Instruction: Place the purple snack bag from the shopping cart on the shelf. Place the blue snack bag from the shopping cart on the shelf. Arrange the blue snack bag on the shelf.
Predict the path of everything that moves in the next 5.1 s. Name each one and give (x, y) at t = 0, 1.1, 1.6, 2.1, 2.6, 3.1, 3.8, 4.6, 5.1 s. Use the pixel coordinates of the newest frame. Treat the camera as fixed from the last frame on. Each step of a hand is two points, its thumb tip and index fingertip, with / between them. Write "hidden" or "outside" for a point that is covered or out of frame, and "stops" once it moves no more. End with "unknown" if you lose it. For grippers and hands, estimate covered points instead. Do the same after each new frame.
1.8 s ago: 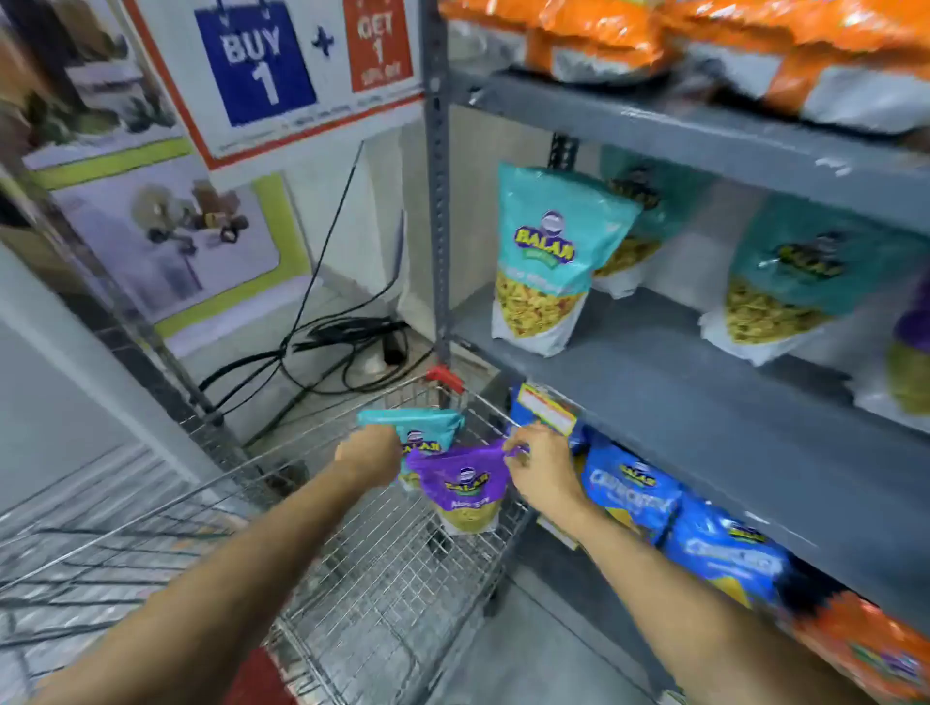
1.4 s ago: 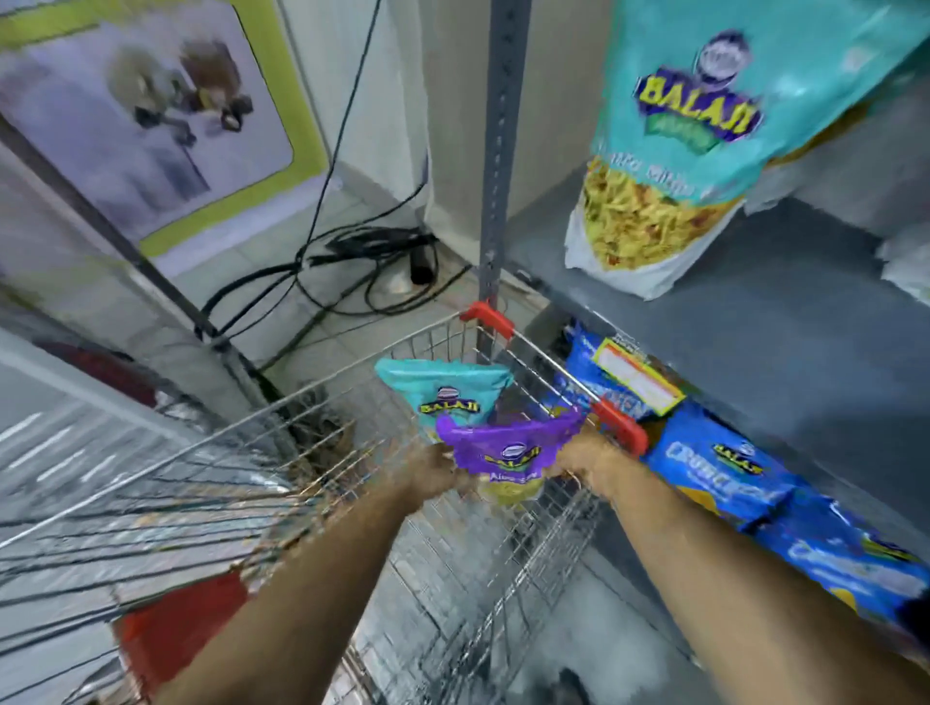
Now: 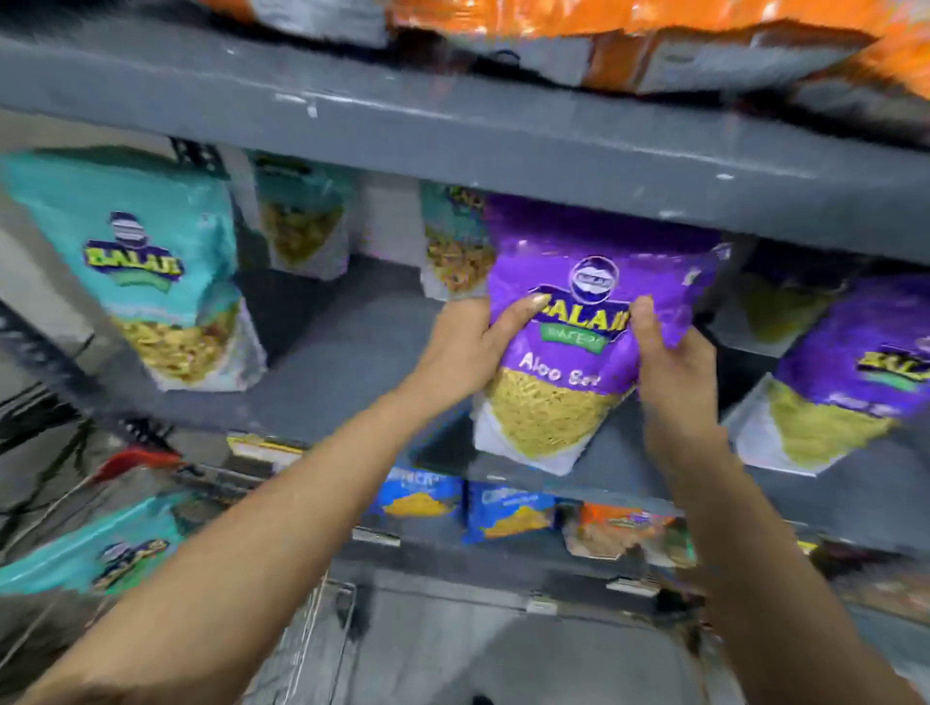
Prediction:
purple Balaji Aloo Sev bag: (574, 334) (643, 330) stops
teal Balaji Khatta Mitha bag: (102, 555) (102, 555) (126, 561) (130, 559) (146, 506) (379, 293) (406, 299) (375, 302) (387, 305)
left hand: (538, 299)/(512, 347) (236, 466)/(245, 473) (88, 625)/(64, 627) (79, 562)/(88, 565) (57, 481)/(83, 474) (335, 268)/(325, 243) (235, 394)/(126, 379) (277, 351)/(276, 337) (278, 223)/(289, 219)
right hand: (639, 303)/(626, 318) (336, 422)/(337, 406) (155, 579)/(183, 532) (141, 531)/(175, 544) (149, 451)/(224, 481) (403, 271)/(440, 325) (370, 396)/(412, 341) (457, 266)/(457, 263) (443, 261)/(457, 257)

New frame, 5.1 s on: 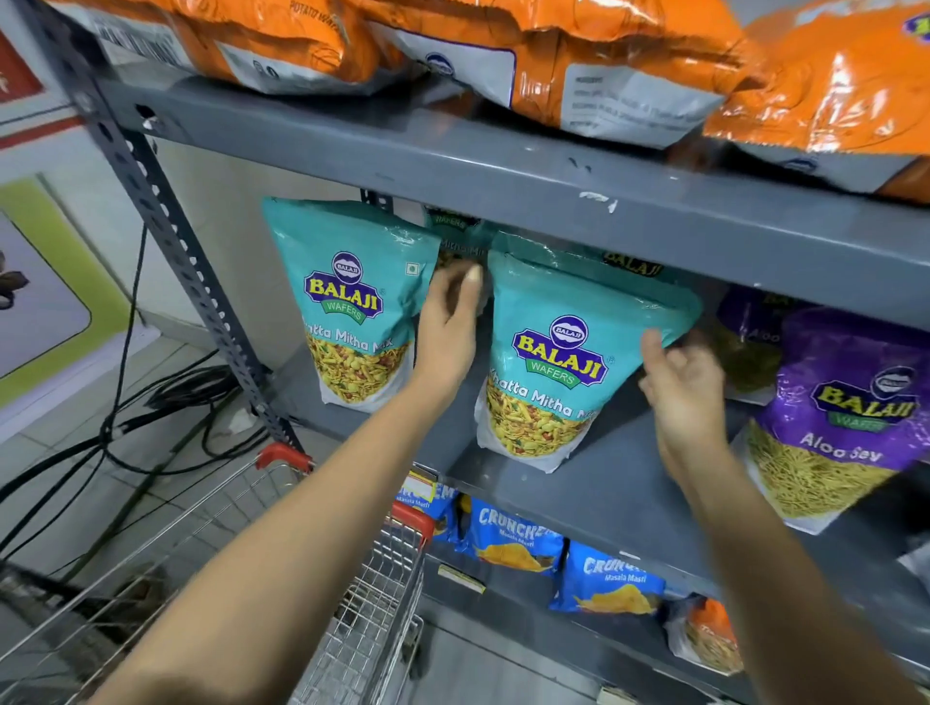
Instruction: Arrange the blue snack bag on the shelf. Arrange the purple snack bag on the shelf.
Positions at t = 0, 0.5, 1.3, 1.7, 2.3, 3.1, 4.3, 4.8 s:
purple Balaji Aloo Sev bag: (840, 422) (840, 422) (840, 422) (840, 422) (840, 422) (808, 436) (823, 437) (833, 447)
left hand: (478, 277)/(483, 273) (395, 419)/(300, 391) (395, 396)/(327, 365) (387, 416)/(344, 392) (766, 533)/(690, 450) (780, 535)/(739, 471) (782, 544)/(726, 457) (703, 511)/(672, 481)
right hand: (630, 331)/(639, 327) (515, 461)/(560, 406) (512, 453)/(558, 402) (516, 458)/(562, 400) outside outside outside outside

